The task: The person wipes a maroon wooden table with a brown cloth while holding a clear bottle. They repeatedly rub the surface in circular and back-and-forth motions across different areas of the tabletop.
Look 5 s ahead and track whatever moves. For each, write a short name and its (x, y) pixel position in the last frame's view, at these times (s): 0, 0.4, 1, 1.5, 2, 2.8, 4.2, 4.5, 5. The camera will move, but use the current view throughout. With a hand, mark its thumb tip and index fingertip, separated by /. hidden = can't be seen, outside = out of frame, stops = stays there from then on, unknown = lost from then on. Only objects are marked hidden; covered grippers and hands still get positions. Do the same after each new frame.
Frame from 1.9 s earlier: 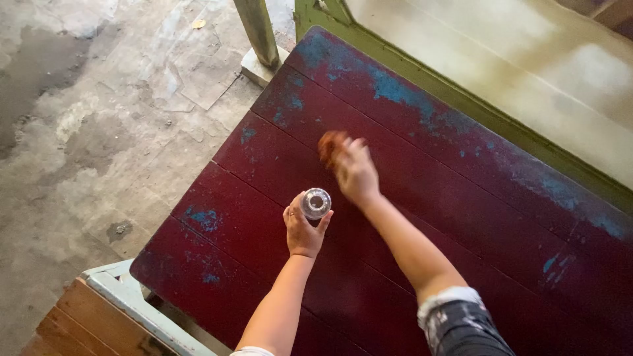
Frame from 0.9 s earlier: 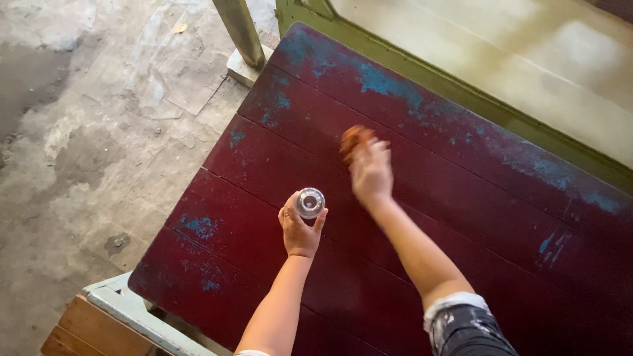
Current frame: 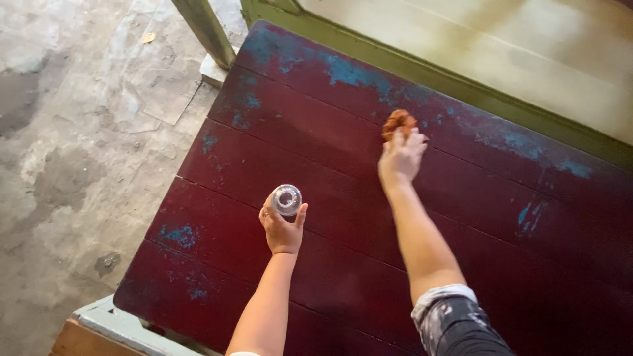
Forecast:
orange-brown cloth: (400, 126) (371, 155) (420, 171) (393, 193) (390, 224) (559, 219) (579, 222) (573, 230) (624, 270)
clear plastic bottle: (287, 200) (287, 202) (293, 200) (294, 198) (288, 200) (415, 212) (415, 211) (413, 208) (407, 205)
left hand: (306, 207)/(274, 196) (308, 209)/(276, 197) (312, 209)/(281, 194) (315, 209)/(281, 194) (311, 208)/(276, 200) (434, 228)/(403, 208) (433, 224)/(401, 200) (434, 220)/(395, 198) (423, 223)/(400, 207)
right hand: (386, 144)/(399, 130) (375, 169)/(389, 146) (420, 186)/(437, 173) (397, 211)/(408, 194) (389, 245)/(389, 234) (557, 237)/(579, 227) (572, 232)/(574, 239) (560, 246)/(589, 238) (597, 271)/(618, 269)

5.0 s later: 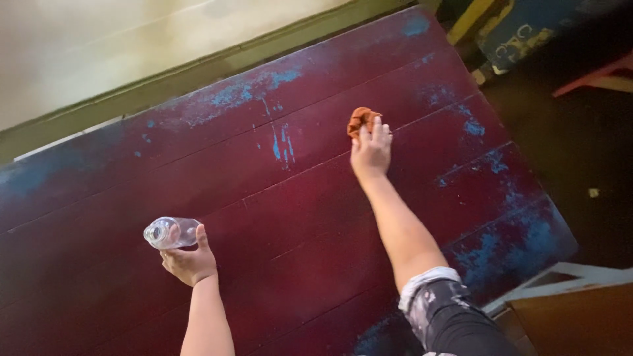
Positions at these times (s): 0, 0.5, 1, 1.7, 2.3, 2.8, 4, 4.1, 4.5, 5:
orange-brown cloth: (363, 123) (353, 178) (275, 244) (261, 225) (277, 219) (329, 192) (377, 218) (374, 209) (316, 293) (339, 247)
clear plastic bottle: (172, 232) (174, 230) (178, 225) (180, 228) (181, 229) (179, 229) (216, 295) (220, 297) (240, 321) (237, 332)
left hand: (203, 230)/(169, 238) (204, 230)/(173, 235) (208, 225)/(171, 233) (213, 225)/(166, 235) (213, 228)/(167, 235) (213, 230)/(176, 228) (248, 301)/(213, 294) (248, 303)/(213, 297) (264, 327)/(224, 318) (261, 338)/(231, 327)
right hand: (352, 139)/(360, 125) (375, 180)/(372, 173) (280, 259)/(278, 246) (267, 241)/(266, 225) (281, 237)/(282, 225) (324, 211)/(332, 196) (367, 241)/(374, 226) (356, 228)/(365, 216) (340, 313)/(336, 302) (356, 237)/(357, 233)

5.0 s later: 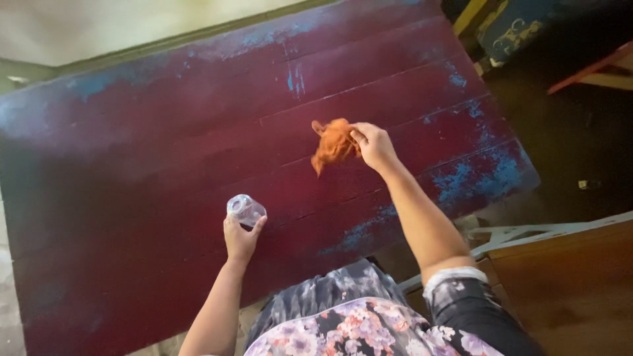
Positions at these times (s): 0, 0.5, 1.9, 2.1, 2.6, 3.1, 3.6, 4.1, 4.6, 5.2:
orange-brown cloth: (334, 143) (326, 171) (320, 187) (333, 192) (301, 227) (391, 168) (405, 176) (351, 187) (350, 162) (389, 162)
clear plastic bottle: (246, 211) (246, 208) (248, 210) (249, 210) (247, 209) (271, 207) (291, 214) (291, 221) (298, 221) (304, 217)
left hand: (266, 217)/(242, 209) (266, 216)/(241, 209) (268, 219)/(242, 203) (268, 221)/(242, 202) (268, 220)/(242, 207) (292, 217)/(265, 206) (313, 224)/(290, 211) (316, 228)/(289, 218) (319, 227)/(297, 216) (328, 223)/(303, 212)
right hand: (349, 133)/(350, 133) (323, 153)/(327, 130) (306, 211)/(296, 185) (327, 219)/(315, 196) (304, 249)/(281, 238) (371, 189)/(384, 166) (403, 196)/(403, 171) (351, 219)/(344, 197) (353, 192)/(338, 178) (374, 183)/(383, 163)

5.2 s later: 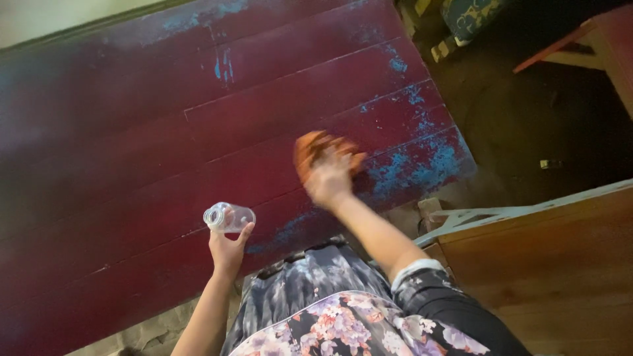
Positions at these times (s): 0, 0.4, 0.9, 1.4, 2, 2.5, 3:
orange-brown cloth: (324, 156) (348, 168) (319, 212) (339, 168) (373, 140) (365, 171) (330, 201)
clear plastic bottle: (229, 219) (224, 223) (236, 218) (251, 214) (236, 223) (232, 219) (252, 209)
left hand: (255, 225)/(230, 213) (251, 230)/(225, 217) (262, 226)/(236, 213) (278, 224)/(252, 208) (262, 229)/(237, 217) (259, 227)/(234, 214) (277, 219)/(256, 205)
right hand: (310, 179)/(319, 157) (341, 188)/(339, 171) (322, 240)/(312, 219) (327, 189)/(334, 173) (342, 156)/(359, 142) (361, 195)/(361, 182) (324, 223)/(325, 203)

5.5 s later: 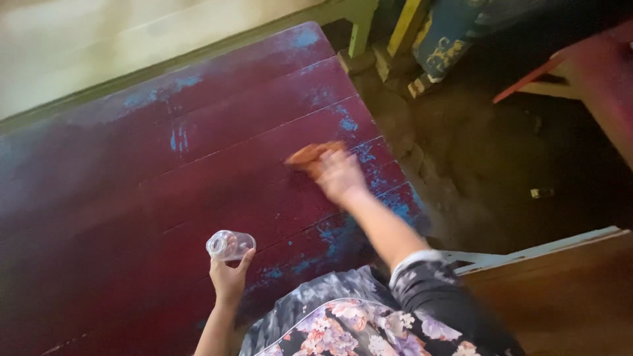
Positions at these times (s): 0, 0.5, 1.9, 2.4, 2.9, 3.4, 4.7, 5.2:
orange-brown cloth: (316, 158) (296, 201) (331, 174) (297, 196) (269, 191) (303, 136) (335, 117) (339, 148)
clear plastic bottle: (230, 246) (240, 241) (239, 254) (245, 246) (242, 241) (238, 239) (237, 237) (240, 241)
left hand: (251, 251)/(234, 241) (259, 246)/(241, 235) (260, 261)/(239, 250) (267, 251)/(245, 241) (260, 246)/(245, 238) (257, 243)/(240, 236) (257, 240)/(239, 232) (263, 246)/(243, 239)
right hand: (320, 180)/(321, 161) (307, 221)/(304, 204) (342, 186)/(338, 173) (313, 207)/(307, 192) (280, 207)/(273, 191) (311, 153)/(315, 145) (320, 142)/(332, 123) (346, 164)/(351, 146)

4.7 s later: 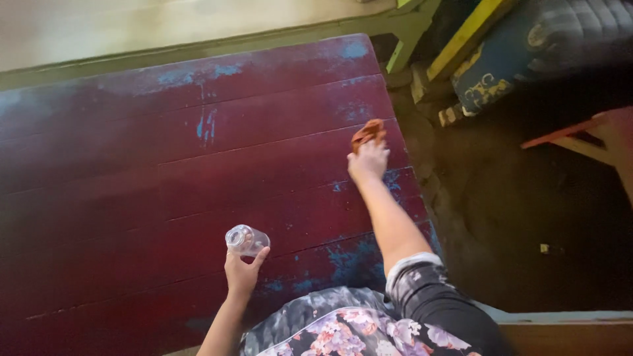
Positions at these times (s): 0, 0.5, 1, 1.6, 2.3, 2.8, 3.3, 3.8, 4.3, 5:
orange-brown cloth: (369, 136) (367, 170) (332, 224) (375, 199) (388, 179) (377, 135) (382, 148) (360, 187) (336, 206) (360, 188)
clear plastic bottle: (247, 241) (250, 247) (255, 249) (261, 248) (261, 243) (262, 243) (256, 240) (255, 245) (250, 254) (253, 252)
left hand: (266, 249)/(249, 236) (272, 257)/(252, 244) (275, 260)/(257, 246) (278, 258)/(263, 245) (280, 252)/(262, 238) (281, 251)/(263, 237) (274, 250)/(259, 235) (277, 255)/(256, 241) (272, 264)/(252, 250) (275, 263)/(255, 249)
right hand: (348, 158)/(364, 142) (370, 187)/(380, 171) (336, 243)/(337, 224) (372, 218)/(377, 201) (382, 196)/(388, 178) (367, 158)/(378, 139) (372, 166)/(383, 150) (367, 206)/(368, 188) (340, 223)/(344, 210) (361, 204)/(365, 190)

